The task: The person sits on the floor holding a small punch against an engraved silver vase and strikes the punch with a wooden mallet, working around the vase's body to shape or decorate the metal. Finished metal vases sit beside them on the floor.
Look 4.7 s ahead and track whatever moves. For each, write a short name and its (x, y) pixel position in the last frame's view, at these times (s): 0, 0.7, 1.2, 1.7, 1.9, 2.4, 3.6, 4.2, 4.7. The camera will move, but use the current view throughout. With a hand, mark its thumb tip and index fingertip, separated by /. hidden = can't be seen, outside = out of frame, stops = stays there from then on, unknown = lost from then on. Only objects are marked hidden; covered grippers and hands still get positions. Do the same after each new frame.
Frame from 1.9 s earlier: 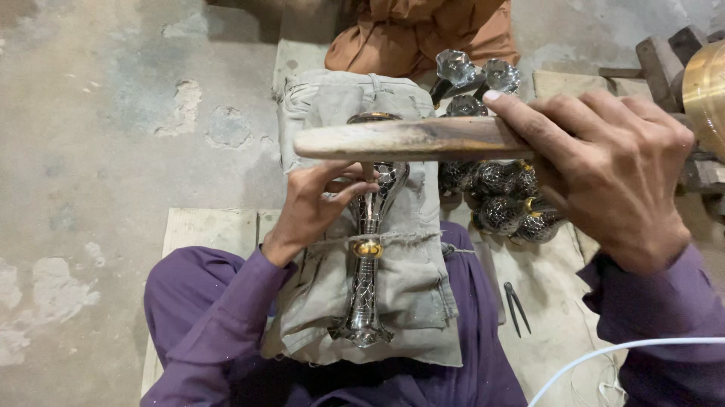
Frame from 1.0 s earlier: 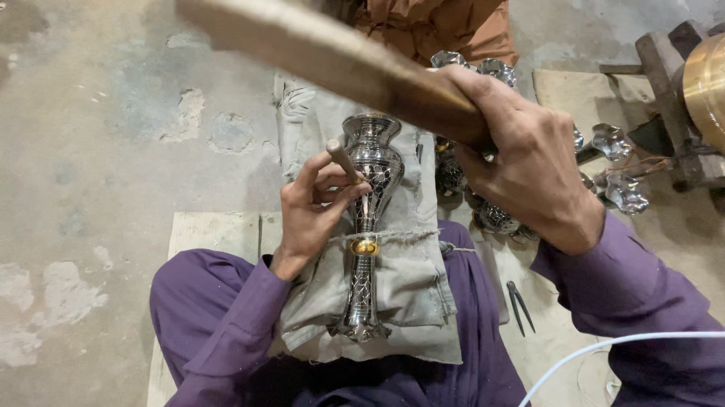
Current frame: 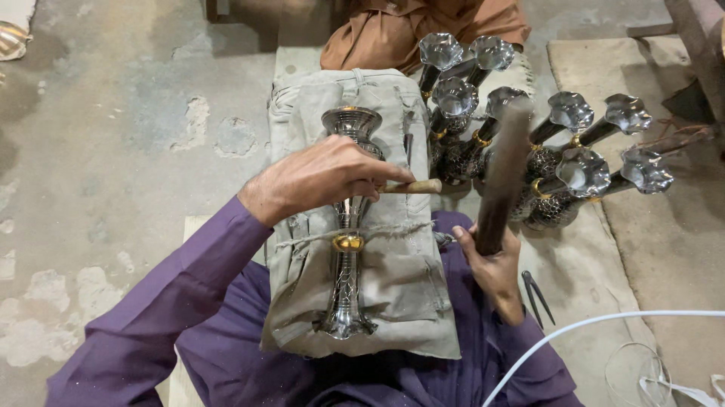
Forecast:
long wooden mallet stick: (503, 181) (506, 199) (469, 162) (421, 111) (364, 82) (407, 135) (453, 185) (440, 152) (352, 97)
small wooden-handled punch: (408, 188) (409, 197) (395, 178) (338, 167) (340, 171) (358, 164) (400, 196) (332, 158) (330, 162)
left hand: (379, 194)/(413, 173) (379, 192)/(411, 182) (368, 187)/(399, 165) (351, 185)/(330, 147) (351, 187)/(330, 153) (358, 186)/(350, 146) (371, 204)/(405, 183) (349, 186)/(326, 148) (352, 187)/(326, 150)
right hand: (458, 231)/(470, 229) (466, 229)/(478, 227) (467, 225)/(484, 219) (480, 181)/(497, 126) (481, 159)/(486, 97) (486, 158)/(464, 114) (471, 233)/(486, 209) (491, 189)/(469, 135) (440, 107)/(385, 51)

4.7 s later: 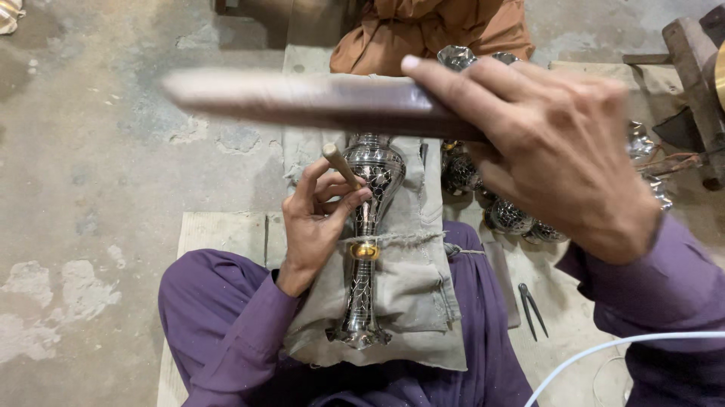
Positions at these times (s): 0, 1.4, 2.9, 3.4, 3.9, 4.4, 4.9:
long wooden mallet stick: (379, 105) (525, 156) (507, 106) (485, 150) (467, 182) (470, 202) (531, 204)
small wooden-handled punch: (342, 166) (419, 186) (370, 164) (412, 176) (418, 182) (419, 193) (424, 187)
left hand: (361, 193)/(339, 154) (393, 201)/(423, 180) (371, 188)/(364, 149) (388, 199)/(408, 164) (384, 191)/(418, 171) (390, 196)/(417, 185) (393, 196)/(426, 176)
right hand: (466, 122)/(419, 63) (473, 220)/(490, 212) (528, 176)/(539, 134) (508, 206)/(520, 177) (488, 227)/(497, 205) (471, 244)/(482, 229) (489, 235)/(506, 226)

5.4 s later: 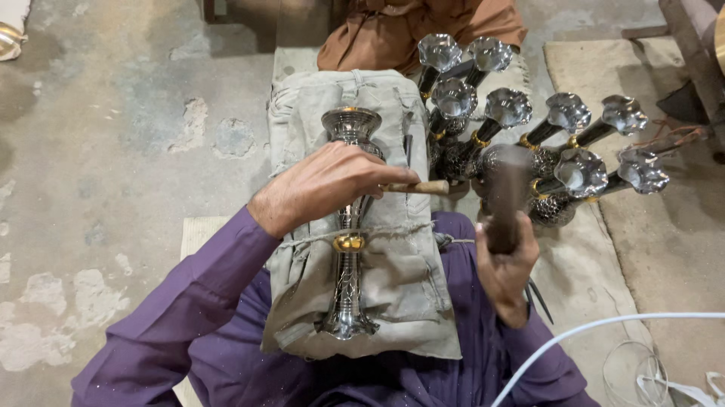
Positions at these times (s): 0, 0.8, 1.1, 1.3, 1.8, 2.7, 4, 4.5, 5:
long wooden mallet stick: (505, 201) (406, 57) (377, 50) (367, 51) (420, 36) (449, 98) (439, 97) (443, 108) (472, 116)
small wooden-handled punch: (416, 188) (345, 268) (350, 260) (304, 189) (337, 144) (330, 154) (337, 155) (328, 154) (303, 136)
left hand: (388, 186)/(415, 175) (364, 295)/(353, 259) (365, 283)/(355, 247) (324, 207)/(311, 177) (351, 170)/(337, 132) (351, 169)/(326, 143) (352, 173)/(333, 135) (349, 172)/(328, 145) (327, 162)/(300, 122)
right hand: (480, 225)/(491, 217) (401, 136)/(407, 96) (372, 127)/(377, 85) (376, 126)/(387, 82) (439, 114)/(450, 48) (466, 91)/(404, 60) (490, 99)/(433, 60) (459, 104)/(406, 64) (493, 186)/(498, 146)

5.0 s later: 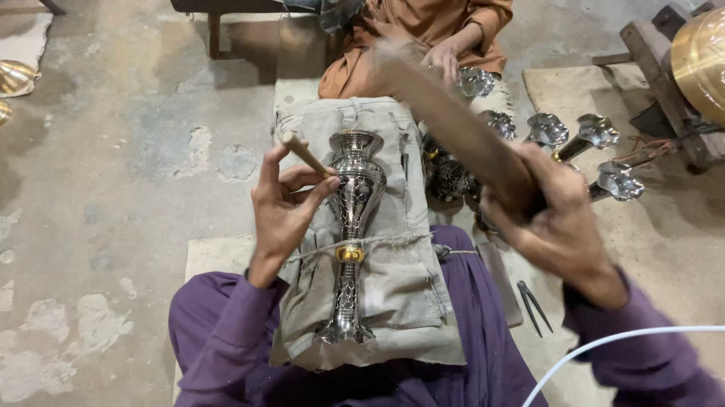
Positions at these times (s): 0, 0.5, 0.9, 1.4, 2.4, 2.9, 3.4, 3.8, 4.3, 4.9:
long wooden mallet stick: (462, 133) (525, 209) (469, 200) (442, 210) (442, 167) (431, 161) (405, 150) (413, 108) (474, 132) (454, 187)
small wooden-handled punch: (307, 156) (391, 189) (403, 203) (400, 210) (381, 181) (348, 178) (345, 185) (359, 174) (385, 179) (400, 200)
left hand: (330, 180)/(304, 143) (371, 211)/(393, 177) (376, 210)/(405, 191) (360, 203)/(404, 194) (364, 209)/(375, 170) (356, 202)/(342, 167) (355, 202)/(338, 171) (360, 203)/(351, 165) (368, 211)/(380, 172) (368, 215)/(398, 189)
right hand: (485, 196)/(488, 160) (443, 270)/(452, 261) (454, 256)/(472, 239) (455, 252)/(467, 239) (482, 211)/(490, 173) (480, 197)/(469, 153) (474, 147)/(447, 121) (465, 159)/(456, 129) (474, 187)/(473, 165) (476, 234)/(479, 212)

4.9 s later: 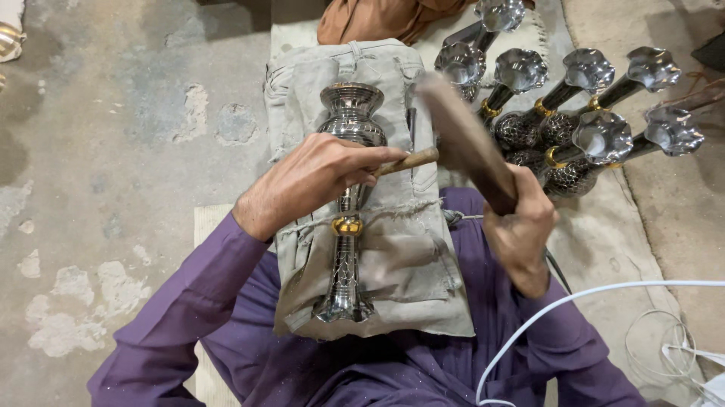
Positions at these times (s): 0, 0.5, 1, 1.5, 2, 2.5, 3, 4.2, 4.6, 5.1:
long wooden mallet stick: (469, 145) (489, 177) (595, 218) (573, 168) (556, 148) (514, 100) (432, 136) (418, 61) (417, 128) (442, 124)
small wooden-handled punch: (406, 163) (403, 176) (397, 145) (414, 169) (410, 162) (389, 140) (337, 154) (351, 152) (364, 153) (396, 144)
left hand: (371, 180)/(403, 151) (369, 184)/(403, 162) (372, 176)/(393, 131) (383, 172)/(413, 155) (378, 173)/(409, 148) (368, 169)/(377, 128) (348, 170)/(326, 136) (351, 170)/(345, 138) (360, 171)/(357, 135) (375, 172)/(392, 130)
right hand: (492, 197)/(497, 173) (476, 201)/(490, 196) (451, 256)/(474, 243) (472, 220)/(493, 209) (480, 211)/(498, 195) (493, 178)/(518, 156) (496, 171)/(468, 123) (497, 138)/(507, 71) (492, 145)/(479, 102) (496, 179)/(495, 141)

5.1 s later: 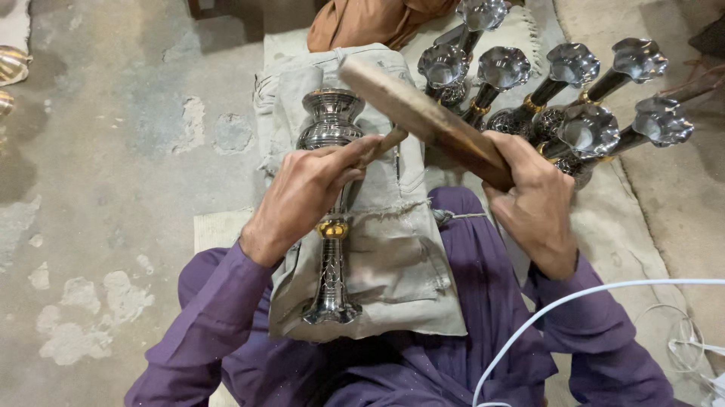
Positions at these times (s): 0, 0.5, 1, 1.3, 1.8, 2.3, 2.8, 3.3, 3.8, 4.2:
long wooden mallet stick: (431, 124) (452, 148) (459, 155) (472, 164) (495, 153) (514, 148) (489, 145) (457, 100) (393, 119) (387, 112)
small wooden-handled punch: (383, 146) (397, 157) (399, 168) (395, 157) (391, 146) (407, 165) (403, 161) (385, 142) (348, 146) (334, 156)
left hand: (363, 175)/(377, 133) (360, 172)/(394, 148) (369, 178)/(404, 155) (358, 167)/(390, 146) (366, 172)/(389, 137) (373, 170)/(404, 151) (368, 171)/(404, 148) (356, 170)/(373, 131) (346, 167)/(338, 134) (344, 167)/(326, 140)
right hand: (487, 177)/(483, 139) (467, 208)/(474, 182) (459, 215)/(468, 193) (465, 220)/(476, 197) (466, 228)/(477, 214) (452, 215)/(467, 211) (457, 209)/(472, 200) (480, 176)/(502, 159) (487, 160)/(478, 115) (492, 154)/(491, 96)

